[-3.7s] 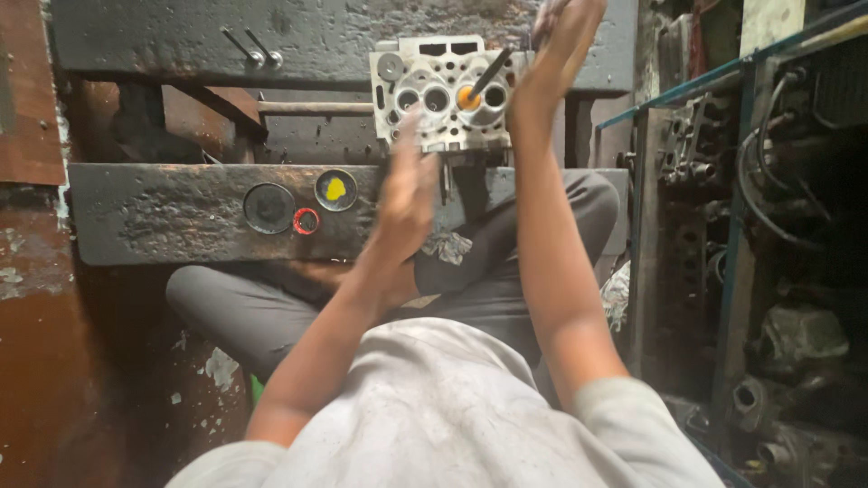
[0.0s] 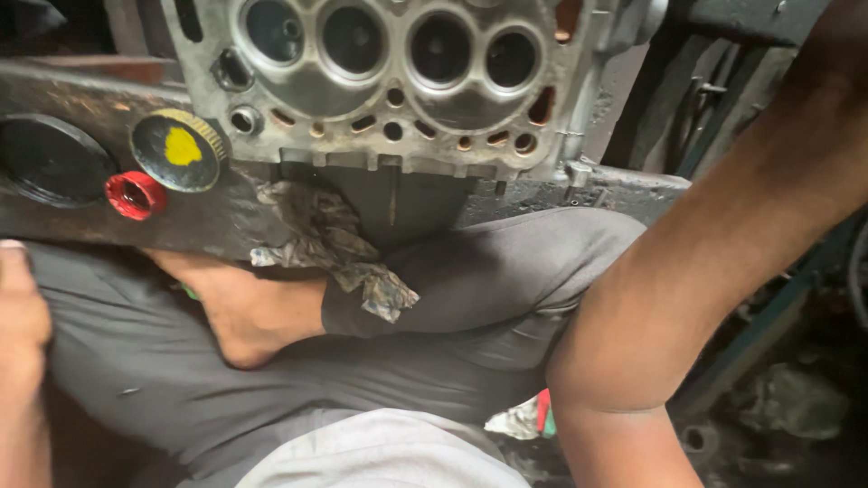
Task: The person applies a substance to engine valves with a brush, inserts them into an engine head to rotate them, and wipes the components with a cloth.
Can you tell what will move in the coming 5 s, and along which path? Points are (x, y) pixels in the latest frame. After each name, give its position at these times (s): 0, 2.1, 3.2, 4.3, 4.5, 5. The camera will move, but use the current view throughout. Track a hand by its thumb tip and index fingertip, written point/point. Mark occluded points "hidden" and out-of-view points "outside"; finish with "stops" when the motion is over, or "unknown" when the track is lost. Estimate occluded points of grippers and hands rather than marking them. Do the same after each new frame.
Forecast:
lapping stick with orange suction cup: hidden (575, 127) (319, 174) stops
dirty grey rag: (330, 247) (330, 247) (311, 212) (386, 32) (382, 18) (405, 40)
right hand: outside (442, 64)/(500, 57) (300, 260)/(310, 246) (357, 64)/(397, 39) (283, 50)/(337, 75) (355, 62)/(396, 95)

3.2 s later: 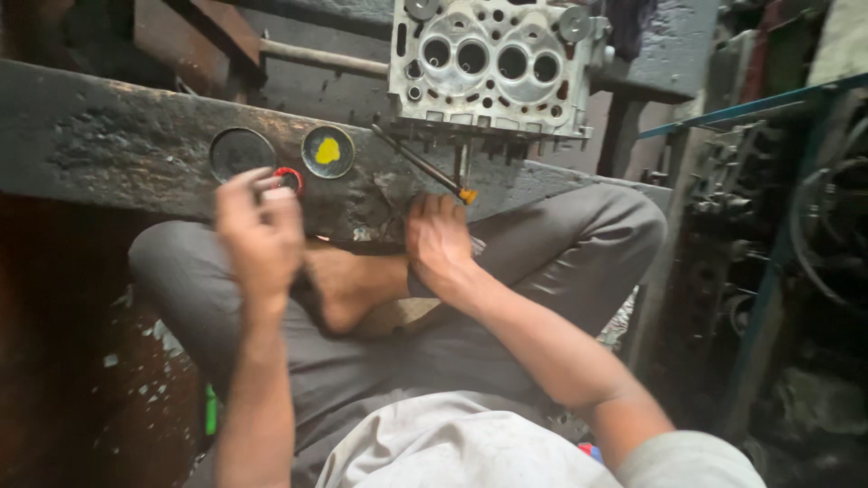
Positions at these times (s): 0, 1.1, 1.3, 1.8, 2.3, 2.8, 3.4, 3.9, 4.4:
dirty grey rag: (404, 206) (468, 71) (476, 51) (484, 69) (467, 148) (515, 129) (411, 177) (361, 229) (364, 277)
steel engine valve: (422, 7) (422, 7) (422, 7) (422, 7) (422, 7) (402, 78) (376, 177) (320, 215) (319, 202)
left hand: (280, 198)/(263, 177) (425, 227)/(420, 193) (423, 226)/(418, 190) (421, 220)/(419, 190) (428, 40)/outside outside (408, 184)/(347, 136) (323, 205)/(267, 170) (342, 215)/(355, 199)
right hand: (410, 219)/(419, 208) (485, 66)/(503, 55) (468, 48)/(483, 64) (488, 61)/(505, 75) (503, 123)/(475, 108) (530, 105)/(527, 76) (414, 200)/(412, 178) (373, 252)/(361, 242) (357, 245)/(351, 194)

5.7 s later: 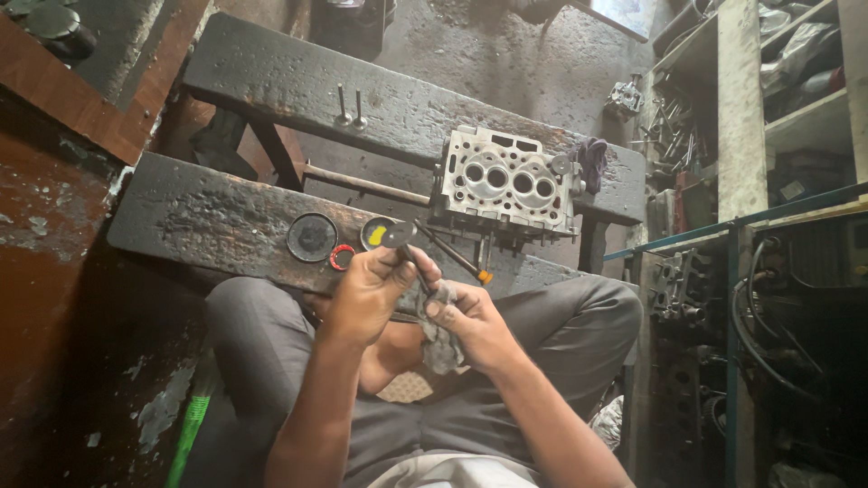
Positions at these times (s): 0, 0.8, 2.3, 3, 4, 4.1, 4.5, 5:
dirty grey rag: (439, 329) (449, 323) (465, 339) (432, 283) (409, 280) stops
steel engine valve: (406, 247) (413, 243) (444, 298) (263, 228) (189, 239) (190, 240) (191, 236) (204, 233)
left hand: (419, 267)/(429, 261) (423, 258)/(435, 258) (440, 281)/(448, 284) (253, 219)/(253, 207) (199, 228)/(186, 235) (198, 229)/(186, 236) (197, 229)/(187, 234) (209, 230)/(199, 220)
right hand: (432, 307)/(426, 308) (437, 305)/(433, 309) (479, 322)/(464, 305) (447, 284)/(440, 256) (305, 303)/(317, 255) (305, 301)/(315, 252) (307, 300)/(315, 257) (313, 285)/(312, 247)

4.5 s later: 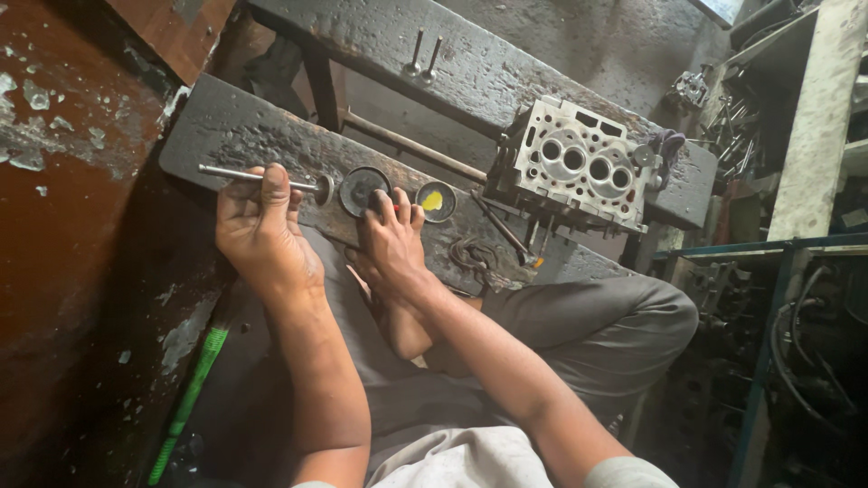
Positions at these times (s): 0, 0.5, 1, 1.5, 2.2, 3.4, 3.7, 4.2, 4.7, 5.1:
steel engine valve: (270, 179) (280, 177) (422, 184) (497, 249) (508, 265) (513, 267) (509, 266) (511, 262) (501, 259) (456, 226)
left hand: (275, 172)/(263, 175) (285, 175)/(275, 162) (437, 200)/(428, 173) (514, 260)/(503, 240) (520, 278)/(528, 262) (534, 282)/(522, 263) (527, 283)/(522, 266) (528, 276)/(524, 260) (510, 270)/(519, 253) (470, 236)/(468, 213)
right hand: (351, 259)/(366, 215) (361, 245)/(367, 206) (524, 237)/(497, 211) (541, 298)/(541, 259) (532, 306)/(535, 275) (541, 302)/(546, 284) (537, 306)/(531, 277) (536, 301)/(533, 275) (507, 285)/(502, 251) (464, 271)/(461, 256)

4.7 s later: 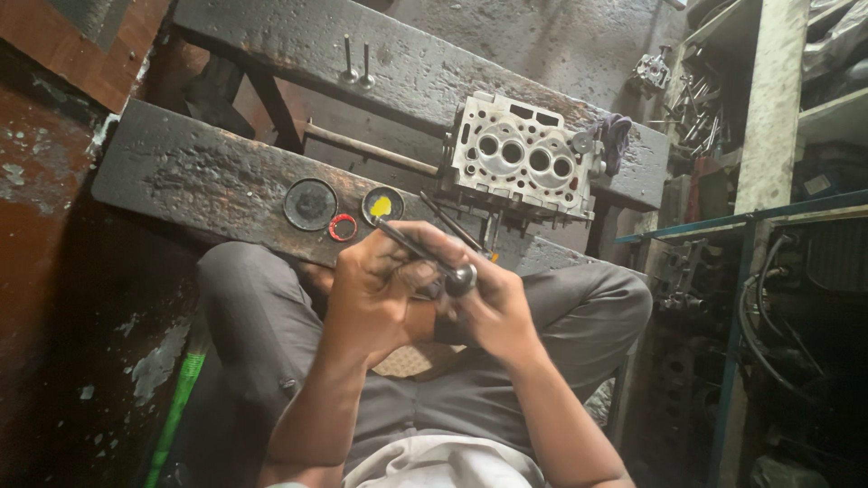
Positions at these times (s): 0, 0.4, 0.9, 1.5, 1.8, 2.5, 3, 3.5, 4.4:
steel engine valve: (423, 252) (377, 224) (376, 227) (387, 229) (396, 251) (426, 256) (497, 274) (595, 139) (558, 127)
left hand: (434, 262)/(440, 244) (393, 232)/(388, 210) (391, 233)/(385, 209) (402, 235)/(392, 216) (422, 252)/(407, 244) (439, 266)/(437, 251) (482, 276)/(502, 270) (469, 264)/(461, 250) (463, 277)/(452, 265)
right hand: (451, 278)/(445, 246) (425, 269)/(422, 255) (421, 263)/(426, 249) (427, 265)/(429, 236) (447, 275)/(447, 246) (465, 279)/(457, 250) (513, 269)/(545, 196) (586, 149)/(663, 129) (536, 143)/(579, 110)

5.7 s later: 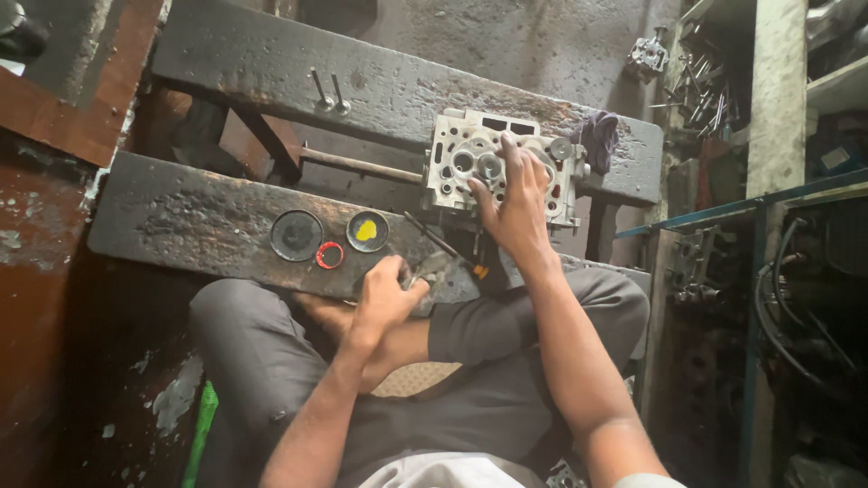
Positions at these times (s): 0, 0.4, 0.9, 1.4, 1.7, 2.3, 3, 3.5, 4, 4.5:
lapping stick with orange suction cup: (445, 244) (445, 244) (445, 244) (445, 244) (430, 245) (440, 277) (442, 296) (448, 295) (468, 258) (520, 163)
dirty grey rag: (423, 274) (398, 256) (374, 308) (340, 270) (361, 274) (391, 269) (376, 268) (381, 278) (391, 264) (424, 285)
left hand: (420, 281)/(404, 277) (381, 262)/(386, 250) (330, 266)/(357, 271) (323, 236)/(318, 234) (344, 246)/(344, 245) (359, 251)/(374, 239) (382, 259)/(383, 258) (387, 265)/(383, 264) (402, 272)/(395, 257) (430, 288)/(422, 279)
right hand: (477, 183)/(509, 135) (457, 243)/(448, 201) (382, 360)/(362, 352) (405, 316)/(392, 287) (444, 275)/(444, 262) (412, 268)/(410, 253) (407, 284)/(402, 265) (418, 293)/(409, 273) (446, 245)/(433, 253) (491, 176)/(492, 167)

